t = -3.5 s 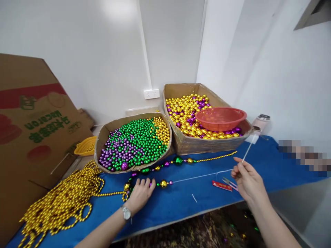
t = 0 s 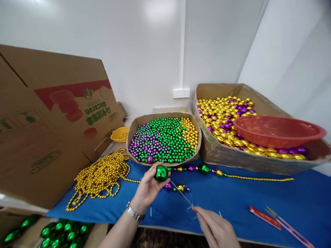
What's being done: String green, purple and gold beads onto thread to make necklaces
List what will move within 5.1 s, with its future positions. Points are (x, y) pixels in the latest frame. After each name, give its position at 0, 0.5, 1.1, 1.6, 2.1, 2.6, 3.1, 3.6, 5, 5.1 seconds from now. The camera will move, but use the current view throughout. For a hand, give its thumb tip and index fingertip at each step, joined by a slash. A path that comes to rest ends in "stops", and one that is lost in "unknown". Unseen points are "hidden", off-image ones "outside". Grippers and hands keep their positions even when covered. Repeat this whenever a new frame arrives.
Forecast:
long threading needle: (181, 192) (187, 191) (184, 197) (190, 199) (192, 196) (196, 198) (195, 175) hidden (207, 190) (204, 180)
large green bead: (161, 173) (167, 176) (168, 175) (178, 183) (181, 180) (188, 185) (206, 193) hidden (205, 213) (205, 213)
left hand: (156, 168)/(161, 164) (162, 171)/(167, 165) (163, 170)/(165, 168) (181, 188)/(173, 172) (184, 184)/(175, 169) (192, 192)/(181, 172) (182, 148)/(184, 146) (193, 143)/(196, 143) (202, 178)/(202, 179) (204, 176)/(205, 177)
right hand: (201, 218)/(192, 208) (205, 217)/(196, 206) (204, 220)/(194, 211) (202, 216)/(193, 208) (205, 212)/(196, 205) (207, 212)/(198, 204) (217, 210)/(209, 205) unknown

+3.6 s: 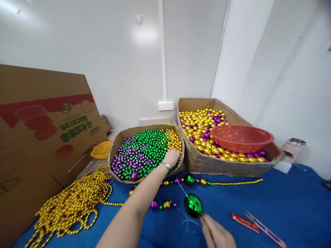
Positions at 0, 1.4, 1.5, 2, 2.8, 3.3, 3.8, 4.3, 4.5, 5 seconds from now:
long threading needle: hidden (190, 203) (187, 193) (180, 196) (176, 201) (178, 205) (179, 202) (188, 209) (176, 199) (175, 208)
large purple bead: (134, 176) (134, 176) (134, 176) (135, 175) (160, 187) (165, 191) (166, 189) (175, 200) (186, 212) (188, 221)
left hand: (177, 155)/(180, 155) (185, 191)/(186, 192) (185, 189)/(187, 190) (138, 175)/(137, 172) (159, 183)/(162, 180) (170, 195)/(168, 184) (172, 192)/(169, 184) (185, 204)/(179, 192) (195, 220)/(189, 201) (194, 234)/(188, 204)

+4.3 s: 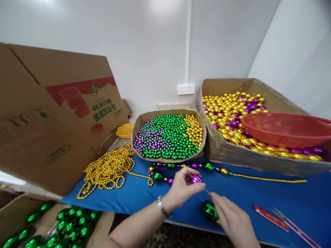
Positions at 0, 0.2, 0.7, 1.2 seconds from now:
long threading needle: (206, 190) (194, 180) (192, 187) (205, 185)
large purple bead: (196, 180) (206, 193) (207, 201) (217, 198)
left hand: (206, 186)/(199, 174) (216, 202)/(209, 184) (213, 213)/(207, 186) (214, 222)/(210, 194)
right hand: (216, 203)/(208, 194) (218, 209)/(212, 198) (219, 214)/(211, 203) (224, 211)/(216, 205)

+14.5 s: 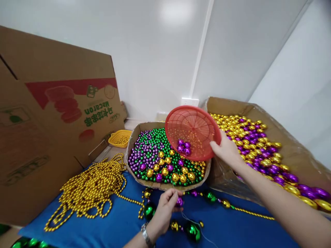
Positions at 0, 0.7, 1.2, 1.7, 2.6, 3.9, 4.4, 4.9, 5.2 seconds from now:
long threading needle: hidden hidden hidden (187, 211) (193, 221) (214, 226) (218, 222) (219, 219) (219, 217)
large purple bead: (179, 202) (179, 200) (188, 205) (201, 240) outside outside (225, 247) (228, 247) (227, 244)
red plastic basket: (192, 133) (269, 118) (276, 137) (284, 160) stops
left hand: (178, 192)/(183, 195) (178, 190)/(182, 193) (186, 196)/(190, 197) (198, 226)/(201, 227) (191, 232)/(197, 235) (183, 179)/(187, 171) (189, 178)/(192, 173) (196, 181)/(200, 178) (195, 179)/(198, 177)
right hand: (212, 141)/(214, 129) (277, 136)/(291, 130) unknown

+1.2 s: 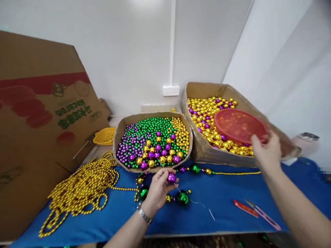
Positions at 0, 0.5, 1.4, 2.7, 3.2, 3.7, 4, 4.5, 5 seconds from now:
long threading needle: hidden (170, 182) (177, 189) (194, 189) (196, 184) (197, 182) (197, 181) (196, 181) (195, 183)
large purple bead: (171, 178) (182, 200) (185, 208) (201, 207) (202, 200) (204, 199) (203, 197) stops
red plastic basket: (235, 111) (241, 127) stops
left hand: (169, 171)/(173, 172) (179, 190)/(183, 191) (175, 197)/(181, 198) (169, 160)/(171, 153) (172, 158)/(175, 153) (180, 159)/(183, 156) (178, 158)/(181, 156) (178, 147)/(181, 142) (178, 154)/(180, 157)

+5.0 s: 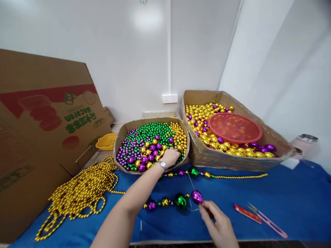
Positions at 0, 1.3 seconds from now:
long threading needle: (191, 183) (181, 186)
large purple bead: (197, 197) (190, 201)
left hand: (176, 156)/(178, 159) (174, 174)/(173, 169)
right hand: (200, 207)/(199, 207) (196, 212)/(193, 210)

